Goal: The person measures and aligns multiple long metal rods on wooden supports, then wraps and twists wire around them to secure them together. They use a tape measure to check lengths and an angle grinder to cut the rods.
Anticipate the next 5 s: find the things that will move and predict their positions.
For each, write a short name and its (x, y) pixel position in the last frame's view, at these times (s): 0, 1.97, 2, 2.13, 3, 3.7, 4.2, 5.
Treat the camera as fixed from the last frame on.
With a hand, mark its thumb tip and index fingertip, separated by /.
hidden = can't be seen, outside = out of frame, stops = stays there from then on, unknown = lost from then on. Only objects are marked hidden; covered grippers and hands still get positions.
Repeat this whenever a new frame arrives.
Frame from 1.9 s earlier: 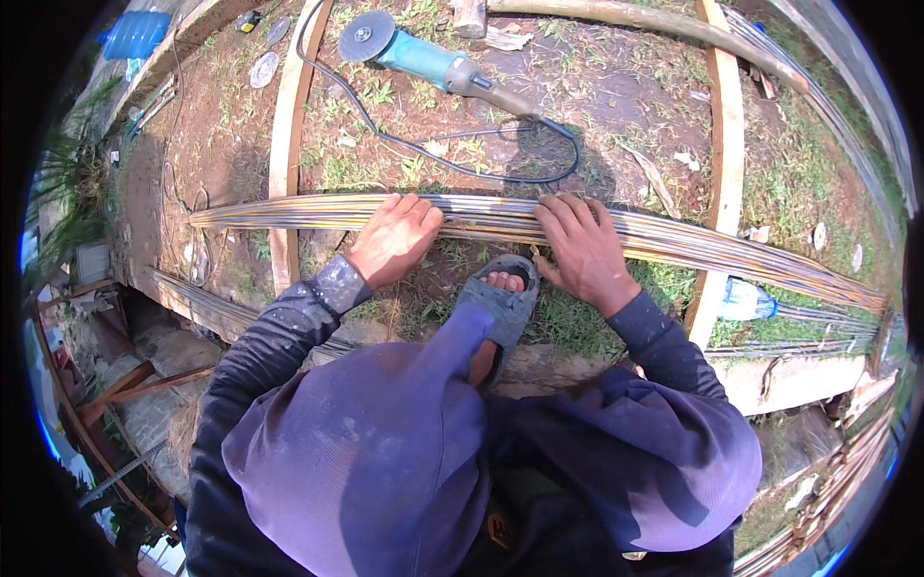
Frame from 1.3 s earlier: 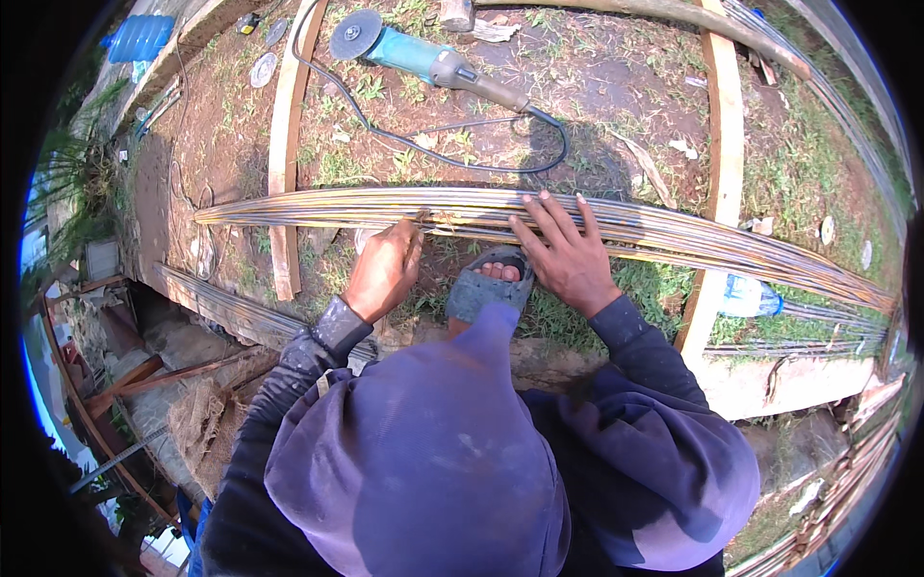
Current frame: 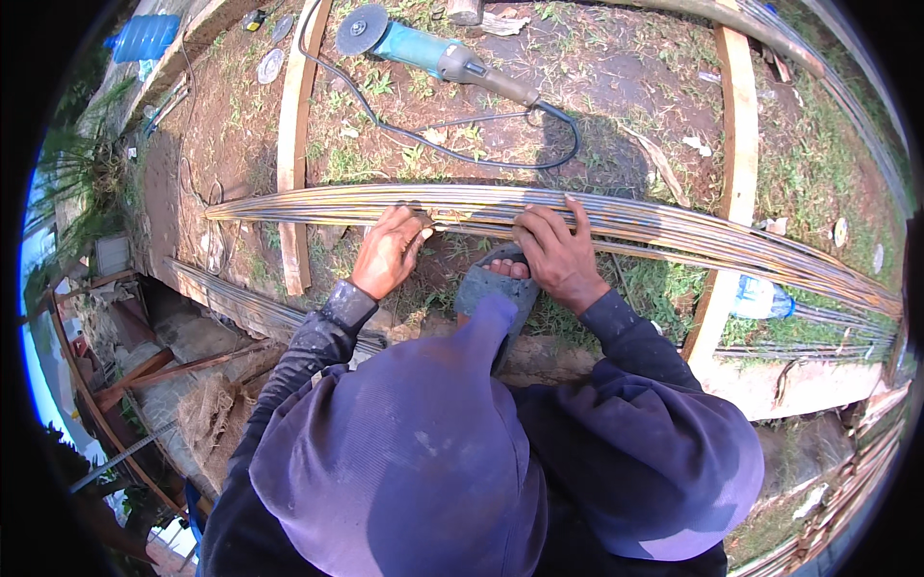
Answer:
bundle of long rusty metal rods: (537, 213) (651, 218) stops
left hand: (421, 239)/(423, 224) (507, 249)/(508, 254) (507, 248)/(507, 254) (511, 257)/(511, 263) (550, 301)/(547, 309) unknown
right hand: (528, 247)/(518, 232) (521, 208)/(517, 184) (518, 205)/(514, 181) (522, 210)/(519, 186) (652, 210)/(635, 134) unknown

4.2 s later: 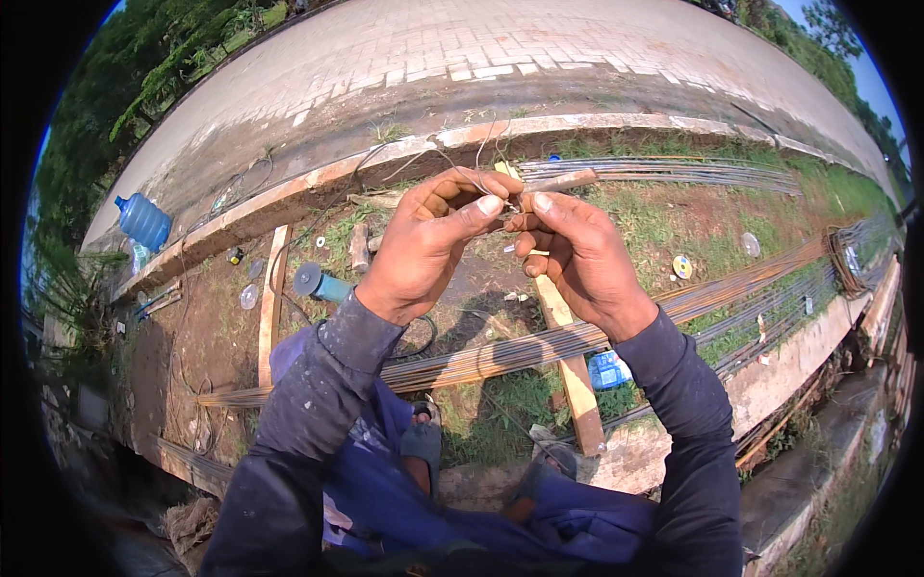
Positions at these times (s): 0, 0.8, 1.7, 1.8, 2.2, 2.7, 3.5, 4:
thin piece of tie wire: (508, 195) (529, 239) (487, 213) (501, 220) (501, 226) (494, 225) (527, 227) (501, 227)
left hand: (492, 202)/(505, 188) (569, 262)/(546, 180) (492, 163)/(510, 161) (493, 166)/(510, 166) (495, 177)/(506, 178) (507, 191)/(506, 191) (523, 210)/(533, 218) (510, 212)/(509, 203)
right hand: (539, 200)/(514, 206) (539, 240)/(539, 243) (504, 260)/(506, 243) (506, 262)/(508, 244) (500, 277)/(507, 261) (518, 262)/(530, 233) (543, 221)/(562, 232) (523, 255)/(525, 234)

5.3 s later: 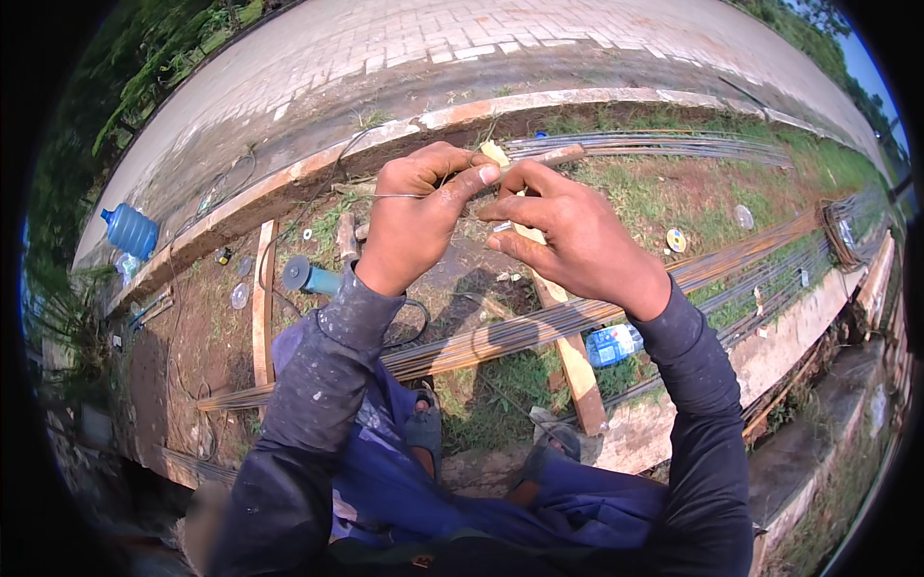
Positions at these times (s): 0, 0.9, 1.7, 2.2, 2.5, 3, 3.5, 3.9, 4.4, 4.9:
thin piece of tie wire: (484, 192) (483, 207) (509, 151) (484, 200) (477, 216) (484, 206) (493, 195) (511, 181) (518, 179) (506, 195)
left hand: (489, 172)/(492, 169) (492, 194)/(493, 203) (471, 155)/(492, 145) (441, 148)/(456, 148) (445, 146)/(460, 144) (458, 151)/(473, 147) (471, 155)/(481, 155) (468, 160)/(483, 158) (487, 190)/(492, 175) (509, 204)/(514, 179)
right hand: (499, 242)/(495, 218) (493, 252)/(508, 237) (538, 163)/(514, 151) (514, 228)/(510, 224) (506, 274)/(499, 252) (501, 233)/(496, 239) (498, 218)/(495, 231) (531, 194)/(523, 213) (543, 184)/(531, 196) (529, 195)/(529, 212)

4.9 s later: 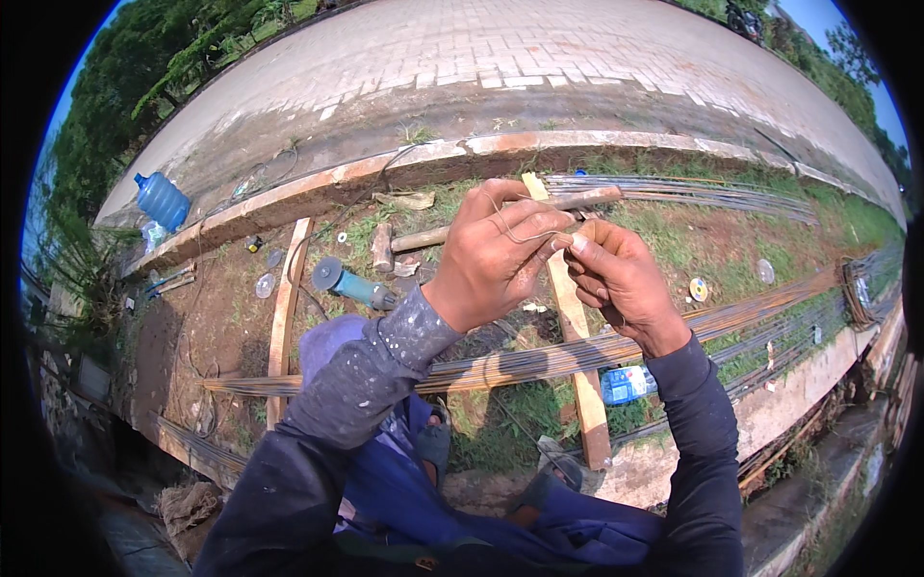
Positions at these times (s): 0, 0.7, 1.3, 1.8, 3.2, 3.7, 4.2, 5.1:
thin piece of tie wire: (556, 232) (563, 213) (541, 241) (553, 235) (508, 306) (497, 429) hidden hidden
left hand: (558, 241)/(567, 219) (542, 209)/(536, 198) (514, 192)/(514, 193) (537, 191)/(544, 183) (346, 310)/(335, 274) (323, 387)/(332, 384) (309, 356)/(310, 367) (267, 247)/(268, 247)
right hand: (576, 235)/(574, 251) (580, 218)/(574, 230) (575, 243)/(573, 241) (575, 242)/(554, 248) (513, 303)/(506, 297) (505, 431)/(498, 428) (491, 416)/(489, 402) (685, 430)/(695, 427)

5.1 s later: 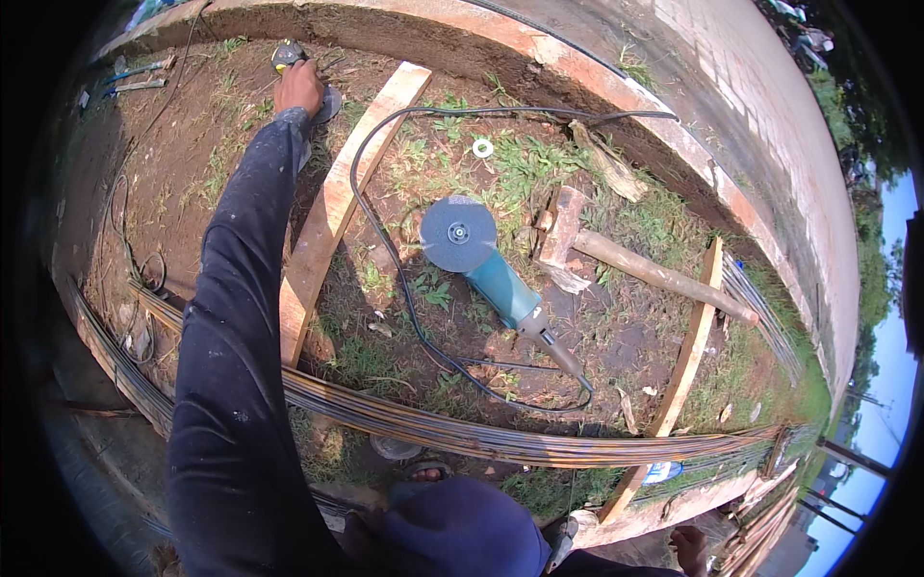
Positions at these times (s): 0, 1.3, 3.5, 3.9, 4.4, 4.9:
yellow and black tape measure: (287, 56) (477, 499) (501, 574) (468, 554) (543, 533) (714, 488)
left hand: (313, 72)/(314, 70) (421, 451)/(427, 422) (129, 279)/(132, 276) (140, 280)/(138, 274) (149, 264)/(147, 261) (173, 258)/(160, 254)
right hand: (677, 535)/(679, 531) (471, 428)/(456, 429) (590, 492)/(589, 469) (568, 492)/(567, 465) (579, 507)/(586, 477) (699, 479)/(713, 459)

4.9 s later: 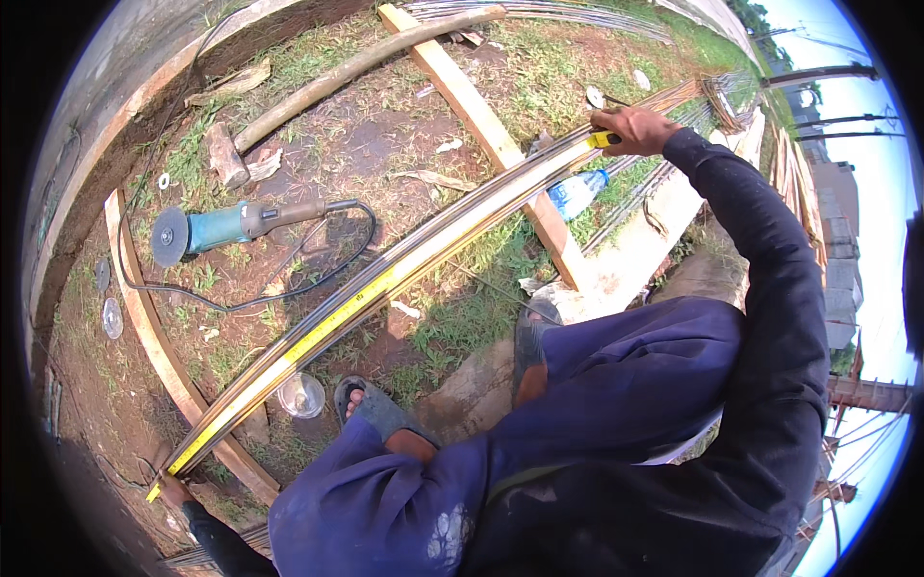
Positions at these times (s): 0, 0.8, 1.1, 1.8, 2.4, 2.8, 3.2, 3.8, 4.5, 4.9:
thin piece of tie wire: hidden hidden hidden hidden hidden hidden hidden (424, 278) (434, 172) (496, 214)
yellow and black tape measure: (606, 138) (605, 132) (602, 131) (598, 133) (601, 134) (588, 129) (595, 130) (592, 130) (600, 155) (599, 248)
left hand: (160, 466)/(158, 476) (181, 419)/(179, 443) (181, 420)/(180, 445) (184, 424)/(184, 450) (166, 416)/(163, 442) (148, 266)/(135, 256) (406, 316)/(394, 298) (427, 298)/(424, 290) (435, 173)/(430, 173) (492, 193)/(488, 190)
right hand: (604, 153)/(594, 126) (598, 138)/(594, 116) (598, 138)/(591, 113) (595, 139)/(589, 119) (596, 140)/(588, 117) (593, 139)/(583, 118) (595, 136)/(585, 116) (596, 139)/(589, 117) (604, 163)/(596, 145) (600, 257)/(598, 231)

